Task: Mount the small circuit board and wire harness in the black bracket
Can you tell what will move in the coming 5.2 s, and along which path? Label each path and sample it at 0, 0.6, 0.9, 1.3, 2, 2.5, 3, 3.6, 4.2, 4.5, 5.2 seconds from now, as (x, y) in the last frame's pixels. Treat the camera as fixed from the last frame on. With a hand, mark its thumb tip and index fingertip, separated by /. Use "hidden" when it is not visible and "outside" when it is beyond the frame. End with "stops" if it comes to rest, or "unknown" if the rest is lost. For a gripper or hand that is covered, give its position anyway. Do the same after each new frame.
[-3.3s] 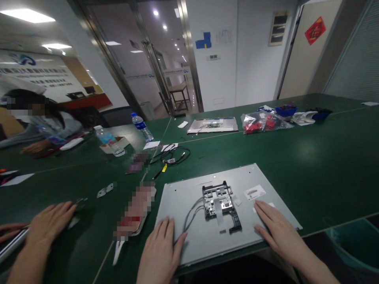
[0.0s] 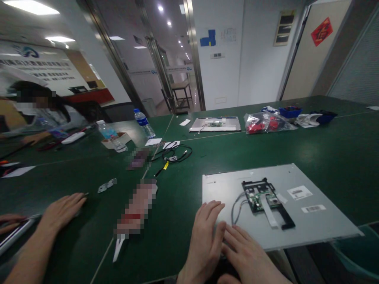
grey metal display panel: (269, 205) (234, 212) (224, 207) (223, 207) (222, 201) stops
black bracket with circuit board and wires: (264, 199) (264, 199) (264, 199) (227, 197) (223, 193) stops
left hand: (222, 222)/(225, 205) (207, 218)/(202, 201) (200, 210)/(195, 197) (216, 201)/(215, 189) (215, 176)/(217, 174) (214, 173)/(212, 174) (211, 175)/(209, 180) (219, 185)/(219, 182) (218, 190)/(220, 190) (219, 194)/(221, 191) (221, 193)/(222, 192)
right hand: outside/(212, 243) (274, 217)/(277, 196) (267, 211)/(272, 192) (264, 209)/(268, 191) (235, 173)/(232, 173) (237, 172)/(234, 175) (238, 174)/(234, 178) (225, 187)/(223, 182) (225, 198)/(223, 197) (225, 204)/(224, 195) (225, 207)/(222, 192)

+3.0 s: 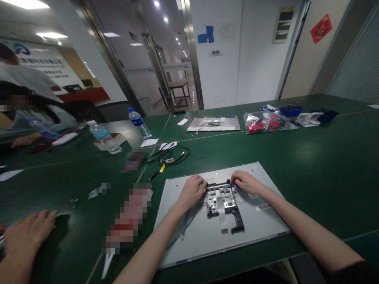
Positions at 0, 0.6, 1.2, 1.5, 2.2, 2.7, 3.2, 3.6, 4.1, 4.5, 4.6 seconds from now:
black bracket with circuit board and wires: (222, 200) (220, 203) (222, 208) (221, 206) stops
left hand: (207, 182)/(206, 187) (216, 194)/(216, 191) (215, 201)/(218, 200) (216, 205)/(218, 202) (218, 203)/(219, 203) (218, 203)/(218, 203) (217, 203)/(219, 204) (218, 202)/(219, 203) (218, 202)/(220, 203) (220, 211)/(221, 203) (222, 214)/(223, 202)
right hand: (237, 181)/(233, 185) (223, 197)/(221, 191) (223, 209)/(220, 209) (223, 216)/(222, 206) (223, 220)/(220, 202) (223, 222)/(219, 203) (222, 216)/(220, 205) stops

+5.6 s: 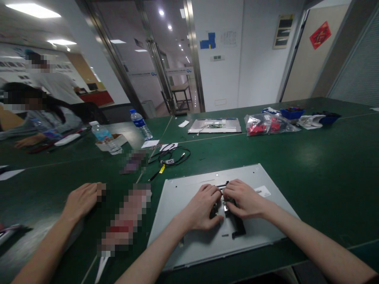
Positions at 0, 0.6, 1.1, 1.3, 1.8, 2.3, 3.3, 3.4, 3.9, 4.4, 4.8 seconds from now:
right hand: (229, 205)/(226, 203) (228, 201)/(222, 203) stops

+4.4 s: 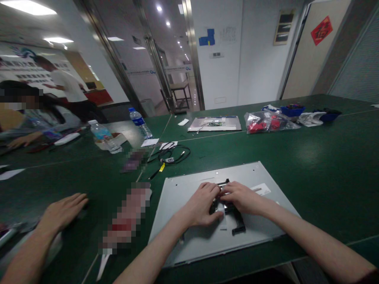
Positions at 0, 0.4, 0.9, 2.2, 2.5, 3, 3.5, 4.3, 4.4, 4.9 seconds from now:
right hand: (227, 202)/(219, 204) (228, 202)/(220, 204) (228, 201)/(219, 203) (226, 212)/(224, 210) stops

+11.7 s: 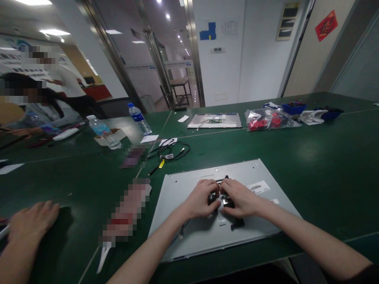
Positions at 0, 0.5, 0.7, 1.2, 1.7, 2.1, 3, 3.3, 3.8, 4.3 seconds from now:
left hand: (218, 204)/(220, 197) (221, 207)/(220, 198) (224, 210)/(222, 198) (226, 214)/(223, 198) (226, 216)/(224, 197) (227, 215)/(224, 196) (227, 217)/(223, 197) (225, 215)/(223, 198) (223, 212)/(223, 195) (224, 212)/(222, 196)
right hand: (224, 209)/(222, 197) (224, 210)/(223, 196) (224, 211)/(223, 196) (227, 209)/(221, 199) (226, 208)/(224, 206) (227, 210)/(224, 205) (229, 181)/(230, 186) (228, 184)/(229, 188) (224, 200)/(220, 201) (224, 199)/(219, 200)

